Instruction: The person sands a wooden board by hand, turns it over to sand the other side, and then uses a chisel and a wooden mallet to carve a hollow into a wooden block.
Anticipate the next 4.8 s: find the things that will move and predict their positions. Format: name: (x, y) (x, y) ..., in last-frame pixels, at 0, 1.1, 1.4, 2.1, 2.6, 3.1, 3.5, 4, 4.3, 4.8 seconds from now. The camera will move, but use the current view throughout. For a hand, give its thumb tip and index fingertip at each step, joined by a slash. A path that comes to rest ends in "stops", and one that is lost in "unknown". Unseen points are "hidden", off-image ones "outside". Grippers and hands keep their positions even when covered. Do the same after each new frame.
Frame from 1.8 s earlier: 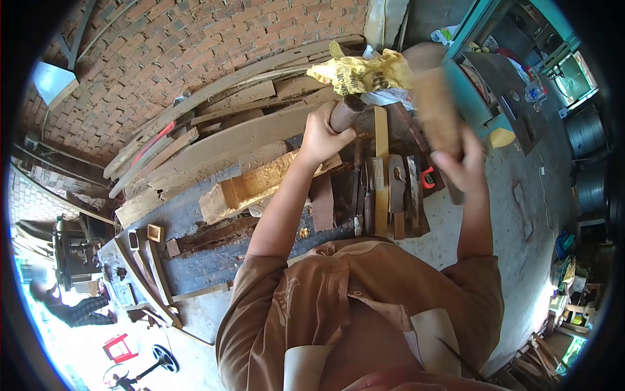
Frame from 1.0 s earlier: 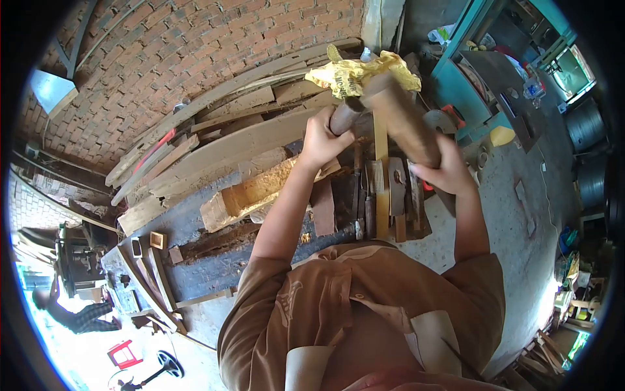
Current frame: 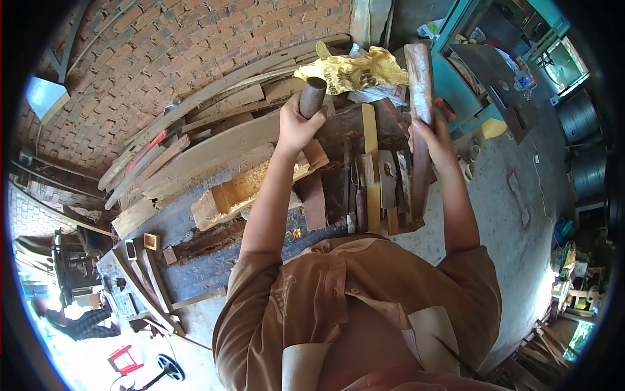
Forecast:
chisel with dark wooden handle: (310, 103) (312, 110) (314, 112) (317, 114) (311, 106) (315, 109) (314, 114) (322, 133) (333, 135) (311, 127)
wooden club mallet: (422, 122) (384, 162) (422, 112) (384, 131) (393, 136) (369, 166) (355, 171) (346, 171) stops
left hand: (322, 110)/(315, 105) (328, 117)/(319, 113) (330, 122)/(321, 117) (329, 124)/(325, 112) (325, 117)/(318, 108) (326, 121)/(320, 109) (323, 125)/(318, 113) (267, 172)/(242, 151) (264, 195)/(233, 175) (264, 194)/(233, 176)
right hand: (411, 127)/(407, 118) (393, 176)/(404, 165) (412, 137)/(420, 128) (400, 176)/(405, 150) (401, 173)/(404, 159) (379, 184)/(390, 177) (366, 174)/(370, 155) (322, 123)/(321, 118) (350, 110)/(350, 110) (314, 107)/(318, 104)

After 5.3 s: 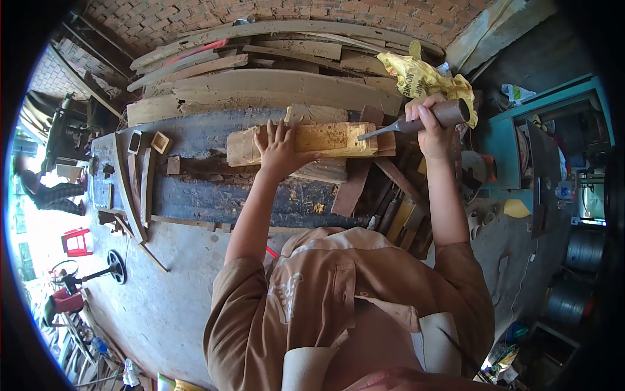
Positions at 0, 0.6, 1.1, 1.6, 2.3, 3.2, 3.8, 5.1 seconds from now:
chisel with dark wooden handle: (415, 123) (407, 112) (425, 115) (418, 112) (415, 109) (410, 105) (418, 88) (423, 94)
wooden club mallet: (399, 180) (399, 180) (399, 180) (399, 180) (399, 180) (399, 180) (399, 180) (493, 113)
left hand: (318, 158)/(291, 123) (336, 137)/(317, 102) (443, 124)/(437, 75) (348, 168)/(342, 122) (351, 160)/(342, 120) (346, 75)/(345, 60) (439, 102)/(425, 88) (441, 109)/(429, 96)
right hand: (420, 107)/(426, 107) (402, 94)/(407, 97) (428, 95)/(430, 94) (428, 90)/(431, 92) (424, 87)/(426, 87) (413, 83)/(415, 85) (397, 144)/(399, 126) (495, 158)/(516, 128)

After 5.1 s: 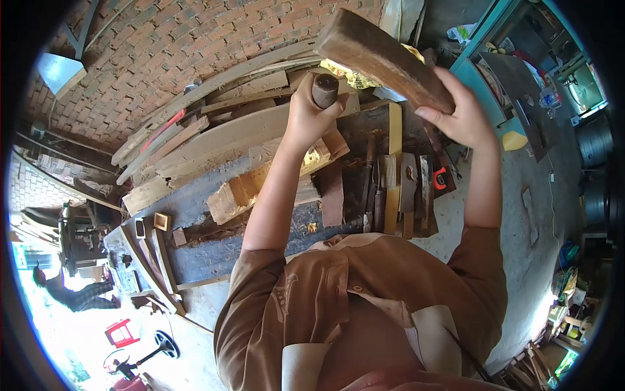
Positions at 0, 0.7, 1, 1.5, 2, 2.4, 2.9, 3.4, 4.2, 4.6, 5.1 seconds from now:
chisel with dark wooden handle: (324, 94) (319, 102) (325, 98) (324, 96) (329, 94) (332, 98) (313, 90) (309, 88) (331, 95) stops
wooden club mallet: (395, 70) (382, 105) (432, 86) (385, 109) (416, 89) (396, 96) (419, 79) (399, 79) (422, 78) (422, 80) (378, 94)
left hand: (347, 97)/(331, 92) (343, 105)/(331, 88) (344, 103)/(329, 92) (347, 100)/(332, 86) (345, 99)/(329, 88) (349, 103)/(332, 91) (331, 92)/(314, 83) (323, 93)/(312, 85) (345, 101)/(329, 90) (341, 103)/(325, 91) (343, 103)/(329, 86)
right hand: (418, 112)/(427, 69) (402, 143)/(403, 104) (416, 124)/(422, 92) (400, 148)/(409, 111) (418, 118)/(422, 99) (409, 138)/(422, 114) (428, 116)/(437, 96) (410, 112)/(421, 90) (410, 114)/(409, 86) (413, 116)/(411, 96) (397, 123)/(398, 93)

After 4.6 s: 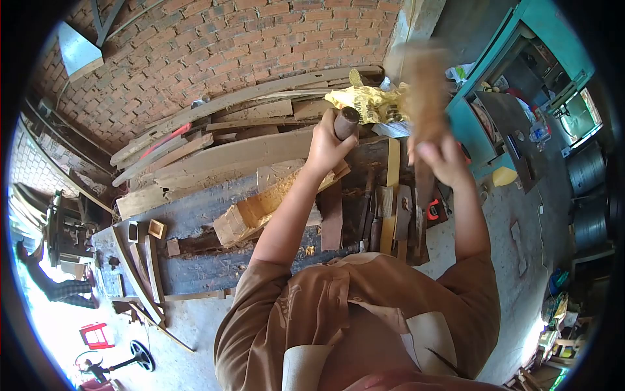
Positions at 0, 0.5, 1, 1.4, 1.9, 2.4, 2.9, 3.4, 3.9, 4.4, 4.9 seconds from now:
chisel with dark wooden handle: (345, 125) (346, 127) (335, 118) (339, 126) (339, 129) (343, 125) (342, 122) (337, 122) (344, 126) (335, 130) (349, 141)
wooden club mallet: (427, 115) (390, 125) (391, 142) (386, 124) (384, 121) (388, 121) (400, 129) (405, 186) (401, 186) hidden hidden
left hand: (355, 131)/(343, 119) (357, 131)/(347, 115) (351, 132)/(338, 116) (353, 130)/(340, 118) (352, 132)/(339, 115) (354, 130)/(341, 116) (353, 131)/(340, 116) (352, 129)/(340, 118) (358, 134)/(346, 121) (331, 159)/(310, 132) (314, 195)/(288, 172)
right hand: (418, 145)/(416, 129) (404, 150)/(406, 125) (411, 162)/(413, 129) (405, 149)/(408, 112) (402, 149)/(398, 111) (403, 151)/(396, 111) (406, 152)/(408, 116) (401, 193)/(411, 173) (397, 193)/(410, 180) (329, 112)/(333, 94) (364, 109)/(364, 112)

